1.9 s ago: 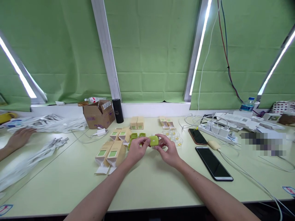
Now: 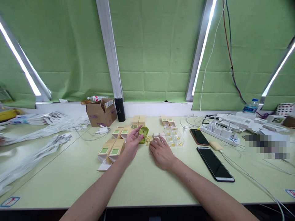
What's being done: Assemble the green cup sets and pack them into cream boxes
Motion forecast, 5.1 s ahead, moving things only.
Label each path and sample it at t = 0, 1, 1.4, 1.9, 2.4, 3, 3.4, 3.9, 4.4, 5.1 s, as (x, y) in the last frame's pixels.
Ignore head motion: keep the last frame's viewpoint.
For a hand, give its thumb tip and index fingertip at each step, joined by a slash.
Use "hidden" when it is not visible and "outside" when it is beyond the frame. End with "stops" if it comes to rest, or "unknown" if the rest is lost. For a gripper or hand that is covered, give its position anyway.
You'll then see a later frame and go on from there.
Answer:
green plastic cup base: (144, 131) (149, 137) (152, 140) (153, 141) (154, 142) (154, 144) (154, 144) (154, 144) (154, 143) (156, 139)
small yellow ring handle: hidden (159, 139) (160, 140) (157, 141) hidden hidden hidden hidden hidden (152, 139)
left hand: (144, 135)/(142, 127) (151, 141)/(148, 133) (154, 144)/(151, 136) (155, 147)/(151, 136) (156, 148)/(153, 138) (156, 149)/(155, 139) (157, 151)/(156, 140) (158, 151)/(156, 140) (156, 148)/(154, 138) (152, 141)/(151, 135)
right hand: (152, 152)/(150, 150) (160, 139)/(161, 139) (162, 137)/(163, 138) (158, 142)/(158, 141) (160, 142)/(156, 141) (159, 143)/(156, 143) (159, 143)/(156, 146) (158, 144)/(156, 148) (159, 145)/(156, 141) (159, 145)/(157, 135)

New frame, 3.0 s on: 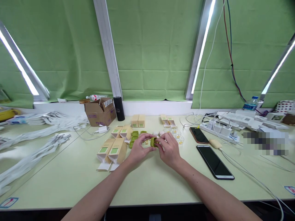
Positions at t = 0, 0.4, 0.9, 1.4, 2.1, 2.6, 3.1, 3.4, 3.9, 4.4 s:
left hand: (156, 148)/(154, 138) (157, 149)/(155, 139) (157, 150)/(156, 139) (155, 147)/(154, 137) (151, 140)/(150, 134) (151, 140)/(151, 141) stops
right hand: (159, 142)/(156, 142) (158, 142)/(156, 145) (158, 143)/(156, 147) (158, 144)/(155, 140) (159, 143)/(156, 134) stops

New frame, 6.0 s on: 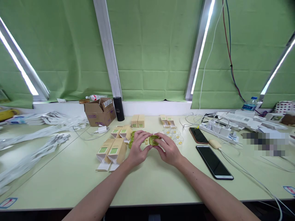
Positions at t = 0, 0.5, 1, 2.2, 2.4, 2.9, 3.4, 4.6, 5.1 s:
green plastic cup base: (153, 141) (153, 141) (153, 140) (153, 139) (152, 141) (154, 139) (149, 135) (148, 137) (149, 138)
small yellow ring handle: hidden hidden hidden hidden (150, 144) (152, 138) (144, 137) hidden hidden
white rounded insert: hidden hidden hidden hidden hidden hidden (164, 141) (161, 135) (160, 137)
left hand: (152, 144)/(153, 136) (151, 144)/(153, 136) (152, 144)/(153, 136) (151, 139)/(151, 141) (148, 138)/(149, 146) (156, 146)/(155, 135) (150, 141)/(148, 132) (150, 143)/(147, 133) (151, 144)/(148, 134)
right hand: (157, 146)/(152, 141) (157, 145)/(152, 141) (157, 145)/(152, 143) (159, 145)/(155, 136) (157, 146)/(154, 137) (157, 143)/(156, 135) (163, 138)/(160, 133) (163, 136)/(162, 133) (159, 139)/(159, 135)

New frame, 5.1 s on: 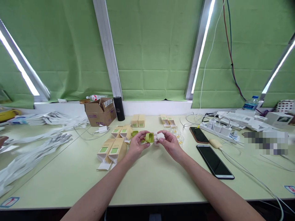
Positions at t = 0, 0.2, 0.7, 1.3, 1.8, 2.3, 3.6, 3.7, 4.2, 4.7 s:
white rounded insert: (160, 136) (160, 136) (157, 139) (157, 141) (155, 140) stops
left hand: (152, 144)/(149, 133) (152, 144)/(149, 133) (152, 144)/(150, 134) (153, 146)/(152, 137) (156, 145)/(154, 135) stops
right hand: (160, 139)/(159, 134) (158, 139)/(157, 133) (158, 138)/(156, 137) (156, 139)/(154, 136) (157, 138)/(155, 137) (156, 139)/(156, 139) (156, 144)/(151, 137) (156, 144)/(151, 137) (157, 144)/(152, 136) (156, 144)/(153, 134)

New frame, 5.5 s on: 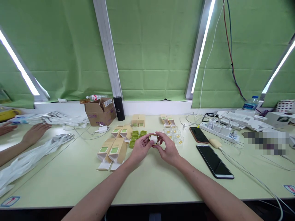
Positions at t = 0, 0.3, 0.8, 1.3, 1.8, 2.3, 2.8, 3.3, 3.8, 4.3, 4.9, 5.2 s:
green plastic cup base: (153, 142) (154, 141) (155, 141) (154, 143) (147, 134) (144, 132) stops
white rounded insert: (153, 139) (154, 136) (153, 134) (151, 133) (150, 132) (147, 133) stops
clear cover with yellow decoration: hidden hidden hidden hidden hidden (172, 140) (162, 136) (155, 138) (156, 138) (156, 138) (154, 139) (154, 140)
left hand: (155, 140)/(155, 135) (151, 137)/(155, 137) (151, 143)/(155, 135) (153, 145)/(157, 136) (150, 137)/(150, 133) (144, 133)/(146, 134) (144, 133)/(146, 135) (143, 133)/(146, 134) (144, 134)/(146, 136) (144, 135)/(143, 133) (143, 134)/(143, 130) (145, 133)/(146, 132)
right hand: (156, 144)/(156, 134) (156, 142)/(158, 133) (158, 136)/(159, 140) (157, 137)/(159, 142) (162, 134)/(161, 136) (176, 140)/(173, 140) (165, 136)/(165, 137) (158, 137)/(159, 133) (160, 135)/(159, 135) (159, 142)/(157, 134) (157, 144)/(157, 135) (155, 142)/(156, 137)

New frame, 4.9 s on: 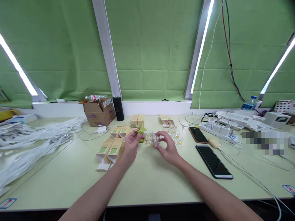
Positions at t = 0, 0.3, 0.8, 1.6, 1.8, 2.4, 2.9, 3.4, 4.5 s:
green plastic cup base: (142, 131) (143, 132) (145, 133) (148, 135) (149, 135) (150, 136) (150, 137) (151, 138) (153, 136)
white rounded insert: (144, 134) (146, 135) (147, 137) (149, 139) (150, 140) (150, 140) (151, 141) hidden hidden
right hand: (156, 144)/(156, 136) (155, 142)/(155, 137) (153, 145)/(152, 140) (153, 146)/(152, 140) (153, 146)/(152, 140) (153, 146)/(153, 140) (153, 146)/(153, 139) (154, 145)/(153, 139) (155, 142)/(155, 132)

